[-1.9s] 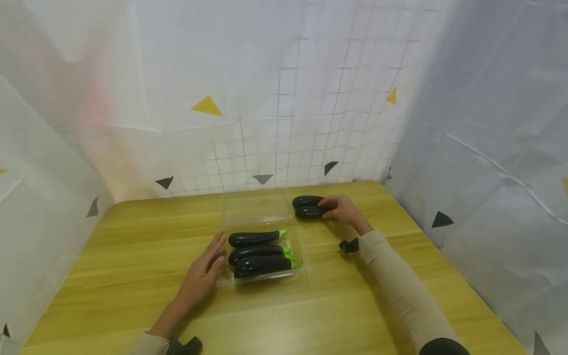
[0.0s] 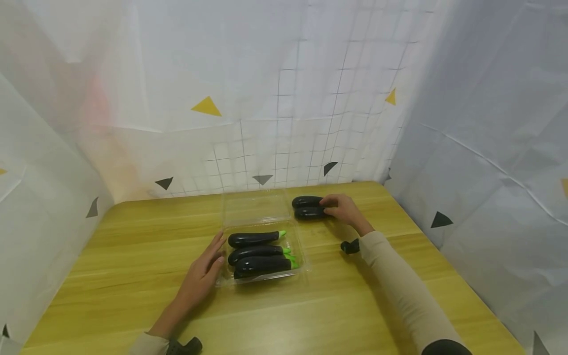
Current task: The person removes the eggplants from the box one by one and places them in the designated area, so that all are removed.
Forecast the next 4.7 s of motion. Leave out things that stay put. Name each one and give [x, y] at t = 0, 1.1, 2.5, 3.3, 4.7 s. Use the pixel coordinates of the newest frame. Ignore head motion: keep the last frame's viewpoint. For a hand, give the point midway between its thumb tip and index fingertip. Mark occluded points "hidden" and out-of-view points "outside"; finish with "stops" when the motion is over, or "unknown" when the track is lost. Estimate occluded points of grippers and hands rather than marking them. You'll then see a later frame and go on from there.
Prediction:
right hand: [328, 207] [328, 208] [307, 207] [292, 219] [286, 228]

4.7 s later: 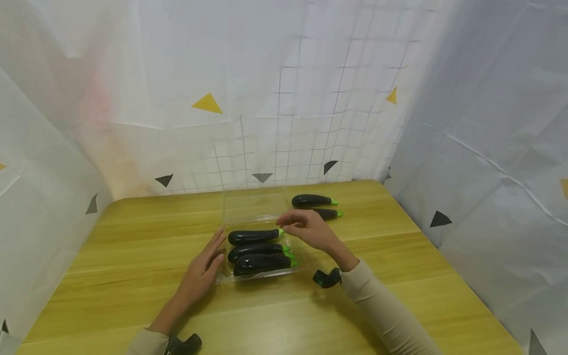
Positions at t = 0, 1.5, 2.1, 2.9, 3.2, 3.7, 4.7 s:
dark purple eggplant with green stem: [263, 261] [263, 261] [263, 260] [262, 256] [264, 250] [269, 241] [289, 223]
right hand: [287, 226] [280, 240] [272, 257] [271, 256] [272, 249] [277, 241] [299, 224]

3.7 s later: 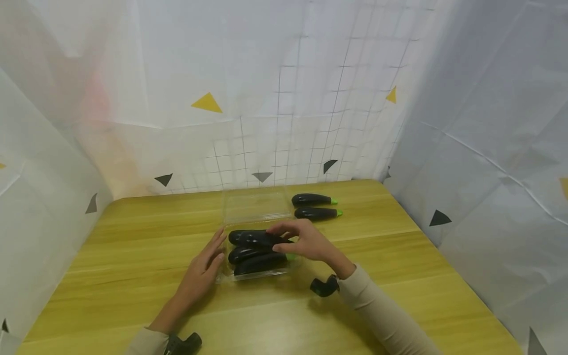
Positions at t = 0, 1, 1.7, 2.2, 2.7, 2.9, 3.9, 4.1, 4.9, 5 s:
dark purple eggplant with green stem: [269, 241] [289, 223] [298, 218] [301, 216] [306, 213] [309, 212] [318, 213] [319, 213] [321, 218] [321, 218]
right hand: [276, 240] [299, 223] [306, 219] [309, 217] [314, 214] [317, 214] [327, 214] [328, 214] [330, 218] [330, 218]

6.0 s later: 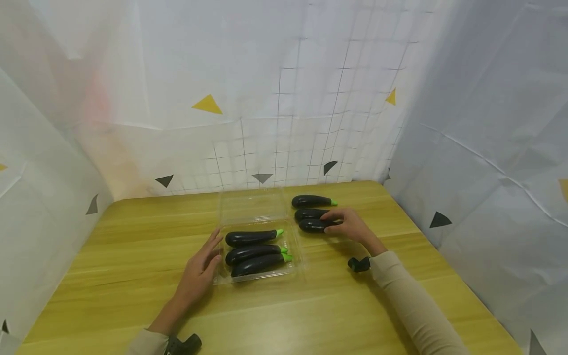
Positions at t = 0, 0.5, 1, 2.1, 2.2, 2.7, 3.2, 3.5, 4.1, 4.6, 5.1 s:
right hand: [329, 225] [327, 225] [326, 224] [328, 225] [328, 225] [328, 222] [320, 216] [315, 214] [299, 215] [285, 219] [278, 220]

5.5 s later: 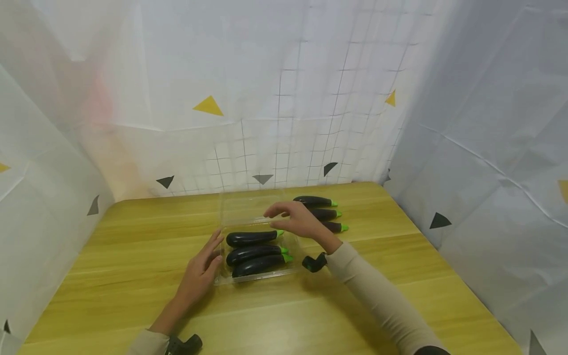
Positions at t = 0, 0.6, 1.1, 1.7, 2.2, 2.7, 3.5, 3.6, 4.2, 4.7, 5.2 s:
dark purple eggplant with green stem: [252, 238] [252, 238] [252, 238] [251, 238] [250, 241] [251, 240] [251, 235] [251, 234] [253, 231] [257, 229] [261, 228]
right hand: [273, 221] [264, 224] [261, 229] [259, 235] [259, 240] [259, 239] [259, 233] [260, 232] [263, 228] [268, 225] [272, 225]

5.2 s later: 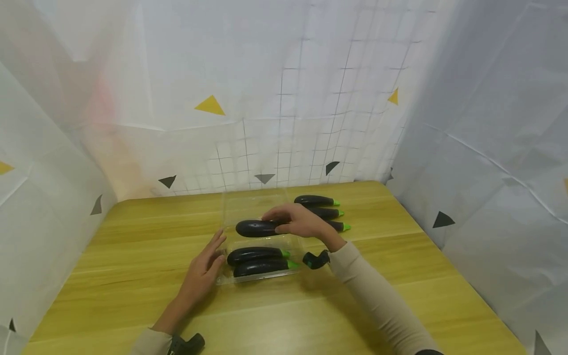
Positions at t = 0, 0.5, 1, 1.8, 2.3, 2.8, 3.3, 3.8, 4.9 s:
dark purple eggplant with green stem: [263, 228] [269, 226] [275, 224] [286, 223] [292, 225] [296, 224] [303, 224] [309, 223] [321, 226]
right hand: [274, 224] [280, 222] [288, 221] [298, 221] [305, 223] [309, 223] [315, 223] [321, 223] [334, 225]

